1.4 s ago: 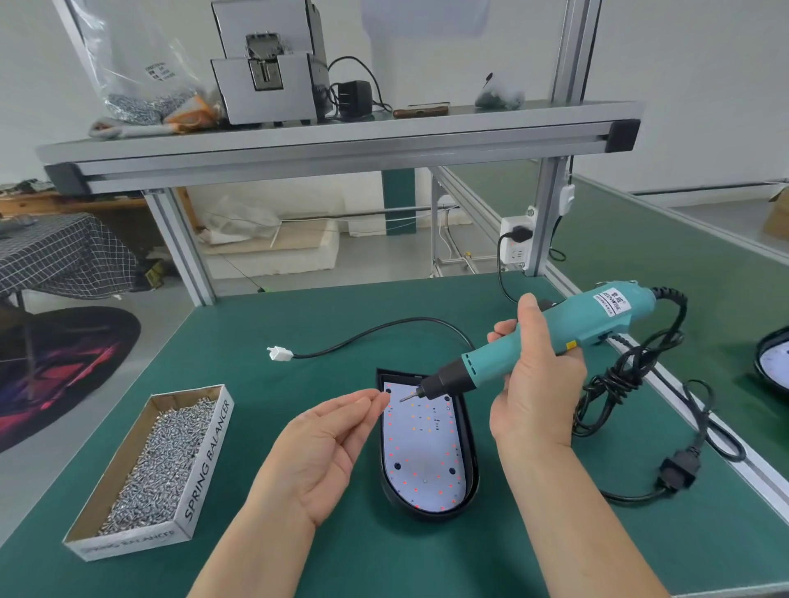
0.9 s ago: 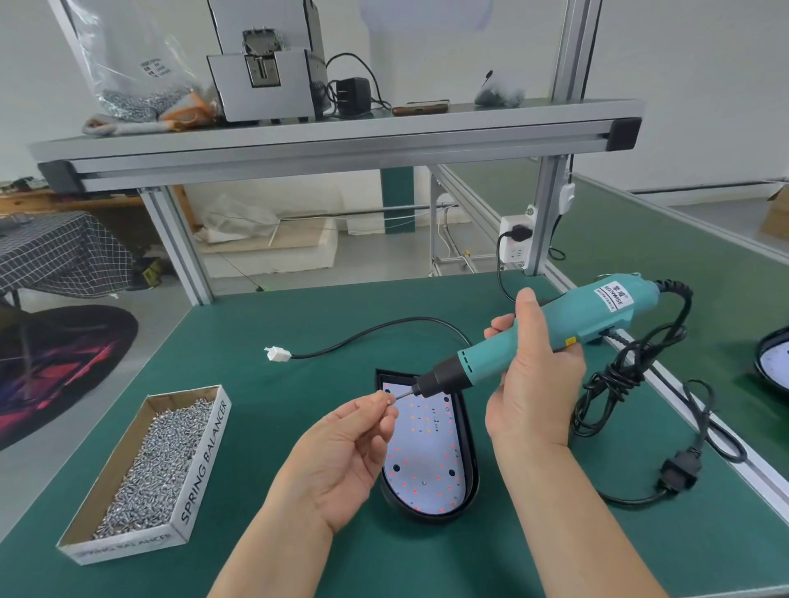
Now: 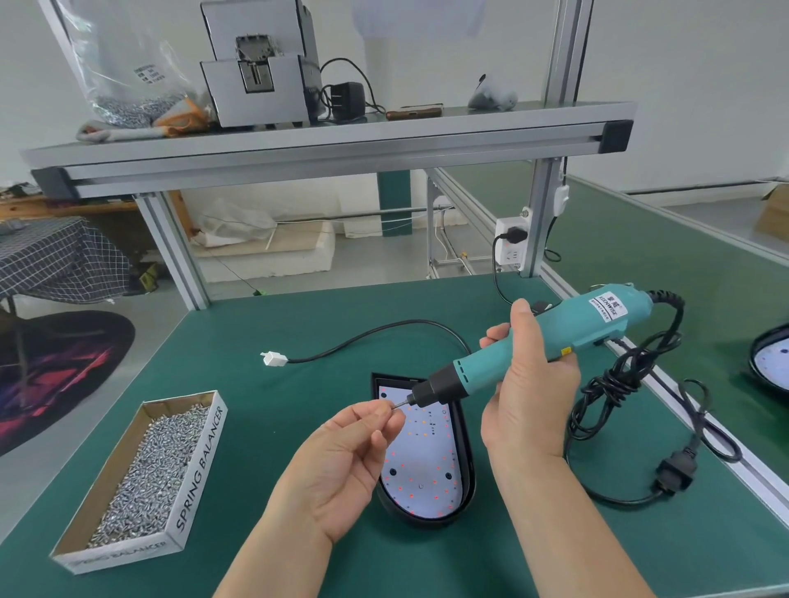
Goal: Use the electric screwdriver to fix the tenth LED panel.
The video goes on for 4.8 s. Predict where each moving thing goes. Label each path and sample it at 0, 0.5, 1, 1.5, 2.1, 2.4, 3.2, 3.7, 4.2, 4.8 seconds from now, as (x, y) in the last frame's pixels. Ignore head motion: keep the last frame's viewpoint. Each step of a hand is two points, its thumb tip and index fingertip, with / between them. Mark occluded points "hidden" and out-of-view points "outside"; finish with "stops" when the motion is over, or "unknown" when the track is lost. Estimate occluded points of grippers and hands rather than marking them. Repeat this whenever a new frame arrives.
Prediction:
teal electric screwdriver: (539, 340) (538, 354) (542, 356) (551, 349) (547, 339) (514, 298) (410, 304) (411, 305) (402, 302) (416, 308)
small silver screw: (394, 408) (403, 408) (412, 413) (410, 411) (424, 423) (413, 396) hidden hidden hidden hidden
left hand: (388, 417)/(391, 413) (400, 413)/(399, 409) (404, 419)/(411, 417) (414, 419)/(397, 380) (397, 407)/(380, 411) (401, 431)/(400, 439) (400, 429)/(398, 427) (400, 427)/(398, 436) (398, 427)/(393, 438) (397, 428)/(392, 426)
right hand: (517, 301)/(525, 320) (527, 312)/(531, 327) (532, 313)/(530, 327) (539, 306)/(539, 319) (527, 301)/(533, 317) (483, 274)/(489, 291) (387, 292)/(402, 312) (388, 294)/(402, 312) (380, 293)/(398, 309) (391, 293)/(403, 308)

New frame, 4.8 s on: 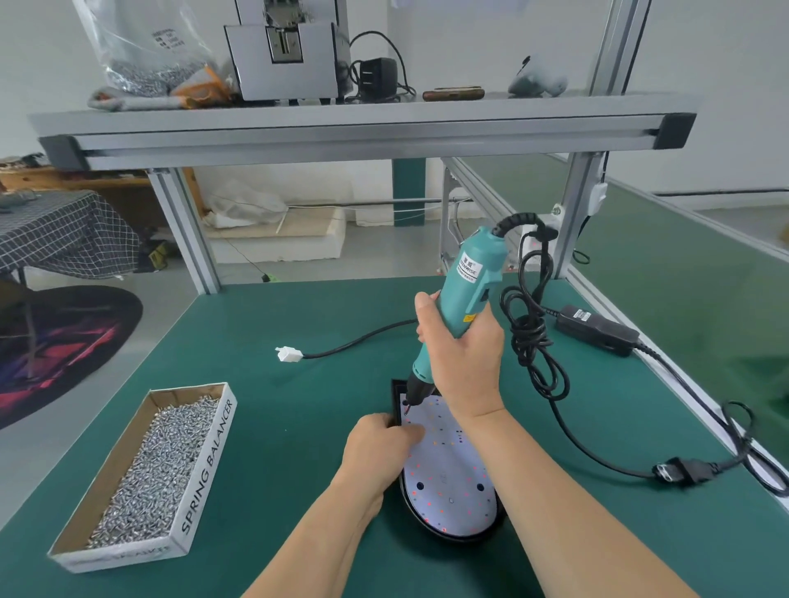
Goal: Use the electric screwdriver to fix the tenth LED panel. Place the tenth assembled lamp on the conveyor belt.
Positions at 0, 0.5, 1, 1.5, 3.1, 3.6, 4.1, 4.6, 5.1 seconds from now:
teal electric screwdriver: (455, 312) (582, 323) (580, 348) (551, 357) stops
black LED lamp with cord: (448, 466) (447, 461) (448, 460) (447, 451) (488, 422) (592, 410) hidden hidden hidden
left hand: (418, 436)/(411, 433) (420, 438)/(421, 444) (421, 434)/(427, 437) (420, 430)/(426, 437) (471, 417)/(473, 393) (430, 373)/(462, 406) unknown
right hand: (423, 293)/(434, 309) (555, 288)/(583, 301) (517, 320)/(531, 292) (502, 354)/(490, 337) (513, 444)/(478, 398) (635, 437)/(616, 397) unknown

